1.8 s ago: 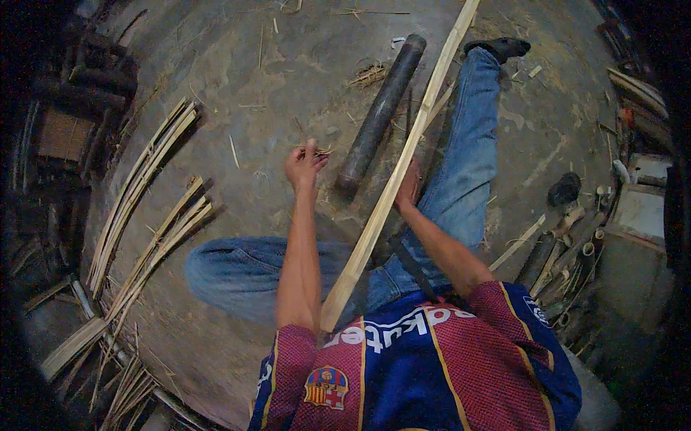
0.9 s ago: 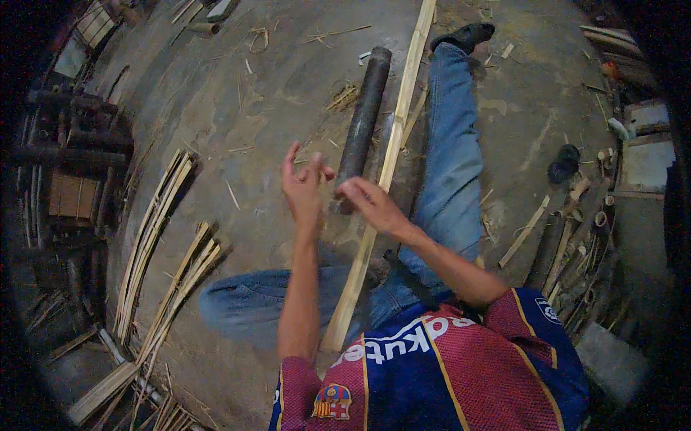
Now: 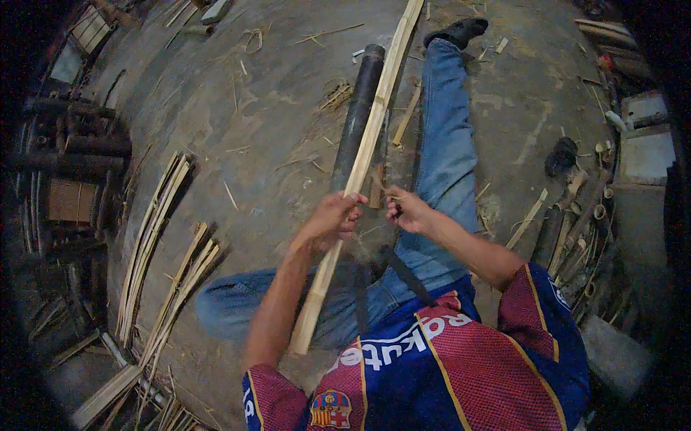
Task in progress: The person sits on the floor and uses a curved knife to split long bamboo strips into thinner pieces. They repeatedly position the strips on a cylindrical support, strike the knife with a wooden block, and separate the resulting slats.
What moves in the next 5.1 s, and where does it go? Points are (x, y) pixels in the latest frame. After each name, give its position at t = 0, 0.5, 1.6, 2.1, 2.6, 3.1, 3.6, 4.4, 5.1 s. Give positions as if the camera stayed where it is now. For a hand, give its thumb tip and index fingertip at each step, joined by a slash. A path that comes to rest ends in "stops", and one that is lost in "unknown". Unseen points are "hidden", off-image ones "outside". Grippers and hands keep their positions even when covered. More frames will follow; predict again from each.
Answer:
thin bamboo tying strip: (382, 190) (368, 224) (356, 196) (353, 201) (354, 196) (336, 199) (358, 202) stops
left hand: (359, 195)/(366, 202) (357, 205)/(362, 208) (360, 201)/(358, 205) (353, 203)/(353, 208) (353, 206)/(352, 209) (360, 208)/(348, 199) (369, 211)/(360, 205) (362, 211)/(366, 208) (362, 212)/(357, 197)
right hand: (387, 189)/(388, 198) (371, 211)/(370, 216) (370, 199)/(355, 195) (363, 209)/(368, 203) (358, 191)/(364, 188) (329, 205)/(339, 200) (362, 194)/(367, 189) (368, 208)/(371, 206) (356, 196)/(360, 197)

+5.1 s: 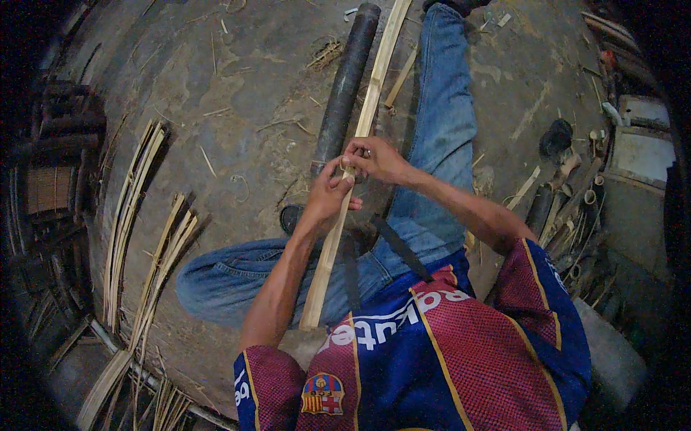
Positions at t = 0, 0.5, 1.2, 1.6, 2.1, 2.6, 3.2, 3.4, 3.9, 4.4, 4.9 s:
long pale bamboo slat bundle: (366, 117) (363, 114) (380, 114) (381, 113) (373, 114) (374, 110) (375, 108) stops
thin bamboo tying strip: (349, 169) (347, 166) (364, 164) (366, 166) (359, 171) (341, 175) (347, 165) (353, 163) (347, 159) (351, 148) (364, 163)
left hand: (353, 178)/(347, 160) (351, 175)/(347, 156) (364, 178)/(356, 155) (369, 181)/(364, 173) (367, 178)/(361, 175) (368, 171)/(364, 176) (357, 170)/(350, 161) (356, 169)/(355, 168) (356, 171)/(355, 164) (360, 161)/(360, 159) (362, 156)/(358, 156)
right hand: (346, 160)/(349, 161) (348, 153)/(350, 152) (371, 160)/(373, 155) (380, 169)/(378, 160) (372, 174)/(373, 168) (337, 171)/(338, 167) (341, 152)/(342, 148) (345, 152)/(345, 146) (349, 168)/(350, 159) (352, 150)/(358, 150) (374, 94)/(389, 88)

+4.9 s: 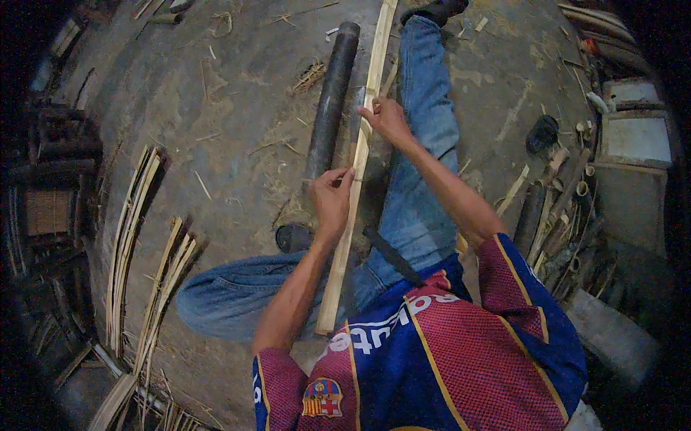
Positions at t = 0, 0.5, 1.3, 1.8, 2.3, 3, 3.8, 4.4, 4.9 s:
long pale bamboo slat bundle: (366, 125) (367, 124) (372, 131) (371, 132) (374, 132) (375, 130) (367, 122) (377, 68) (333, 77)
thin bamboo tying strip: (353, 179) (351, 180) (360, 185) (363, 186) (363, 183) (366, 183) (358, 191) (362, 110) (328, 80)
left hand: (350, 172)/(347, 172) (347, 169)/(346, 171) (356, 176)/(355, 177) (374, 182)/(363, 180) (369, 181)/(359, 179) (369, 180)/(360, 180) (361, 224)/(357, 228) (335, 192)/(313, 176) (277, 187)/(264, 187)
right hand: (359, 111)/(374, 104) (362, 98)/(369, 101) (384, 91)/(371, 93) (376, 92)/(366, 94) (384, 158)/(385, 157) (377, 185)/(380, 181) (365, 117)/(366, 123) (376, 37)/(370, 35) (352, 27)/(343, 32)

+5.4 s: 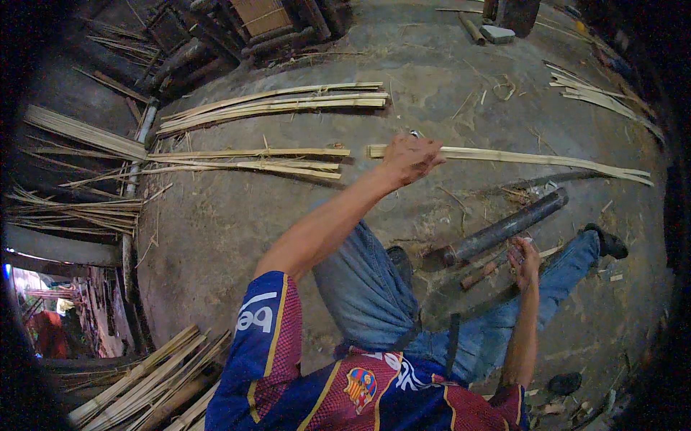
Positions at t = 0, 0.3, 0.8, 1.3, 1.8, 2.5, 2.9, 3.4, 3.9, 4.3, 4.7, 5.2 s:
long pale bamboo slat bundle: (518, 157) (532, 176) (537, 175) (540, 169) (530, 174) (527, 185) stops
thin bamboo tying strip: (499, 156) (497, 176) (522, 176) (508, 168) (505, 172) (483, 187) stops
curved knife with wooden handle: (497, 263) (497, 263) (497, 263) (497, 263) (497, 263) (497, 263) (497, 263) (497, 263) (501, 262) (495, 260) (517, 250) (519, 224)
left hand: (443, 162)/(436, 151) (451, 181)/(443, 170) (464, 183)/(461, 168) (455, 172)/(457, 159) (456, 175)/(456, 163) (445, 212)/(445, 207) (447, 216)/(449, 207) (447, 213)/(450, 205) (447, 211)/(448, 206) (439, 193)/(435, 187) (437, 188)/(434, 179) (437, 203)/(435, 193)
right hand: (525, 241)/(518, 239) (508, 257)/(501, 256) (501, 270)/(495, 269) (499, 270)/(493, 271) (497, 270)/(493, 271) (485, 255)/(487, 267) (476, 238)/(475, 257) (456, 235)/(458, 245) (479, 281)/(496, 272) (483, 258)/(482, 262) (504, 251)/(498, 258) (490, 247)/(499, 245)

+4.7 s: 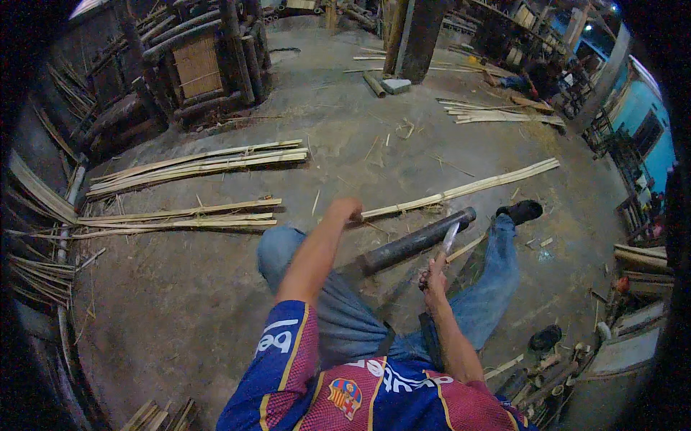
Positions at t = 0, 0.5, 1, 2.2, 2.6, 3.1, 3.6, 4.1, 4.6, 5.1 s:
curved knife with wooden handle: (444, 251) (439, 221) (475, 232) (399, 227) (391, 228) (411, 224) (422, 200) (328, 234) (393, 195) (412, 213)
tied yellowish bamboo slats: (181, 212) (181, 212) (181, 212) (187, 211) (184, 214) (200, 204) (254, 240) (270, 246) (314, 216) (337, 236)
left hand: (358, 223)/(354, 217) (361, 237)/(356, 230) (357, 242)/(354, 234) (262, 207)/(253, 219) (240, 205)/(247, 209) (252, 200)/(267, 201) (361, 252)/(372, 252) (388, 268)/(393, 268) (308, 253)/(318, 244) (293, 225)/(306, 228)
right hand: (433, 260)/(429, 268) (420, 249)/(427, 247) (450, 255)/(428, 257) (403, 279)/(400, 285) (398, 281)/(395, 287) (394, 270)/(393, 275) (396, 239)/(399, 241) (334, 262)/(345, 252) (399, 228)/(407, 226) (411, 243)/(413, 237)

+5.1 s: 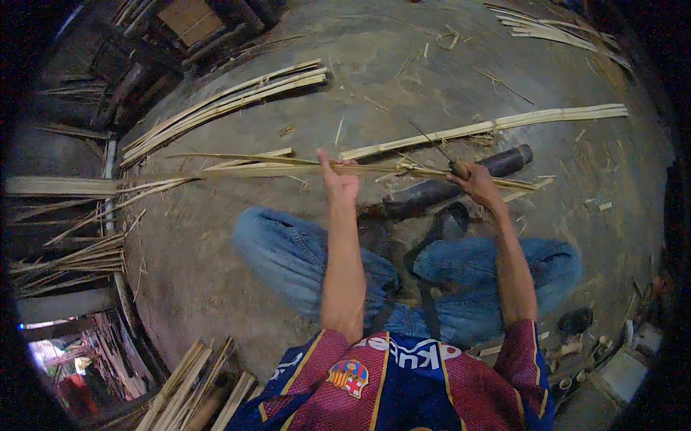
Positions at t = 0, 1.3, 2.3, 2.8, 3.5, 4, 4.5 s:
curved knife with wooden handle: (443, 153) (446, 155) (448, 152) (447, 156) (439, 169) (428, 169) (427, 168)
tied yellowish bamboo slats: (362, 167) (360, 183) (353, 180) (338, 175) (322, 186) stops
left hand: (313, 157)/(330, 157) (322, 181)/(343, 179) (320, 183)/(341, 175) (323, 179)/(343, 170) (335, 187)/(355, 179) (344, 191)/(361, 184) (342, 195)/(353, 190)
right hand: (450, 178)/(455, 170) (456, 192)/(457, 183) (453, 186)/(457, 181) (454, 187)/(460, 184) (451, 196)/(463, 190) (443, 198)/(450, 187) (444, 193)/(453, 189)

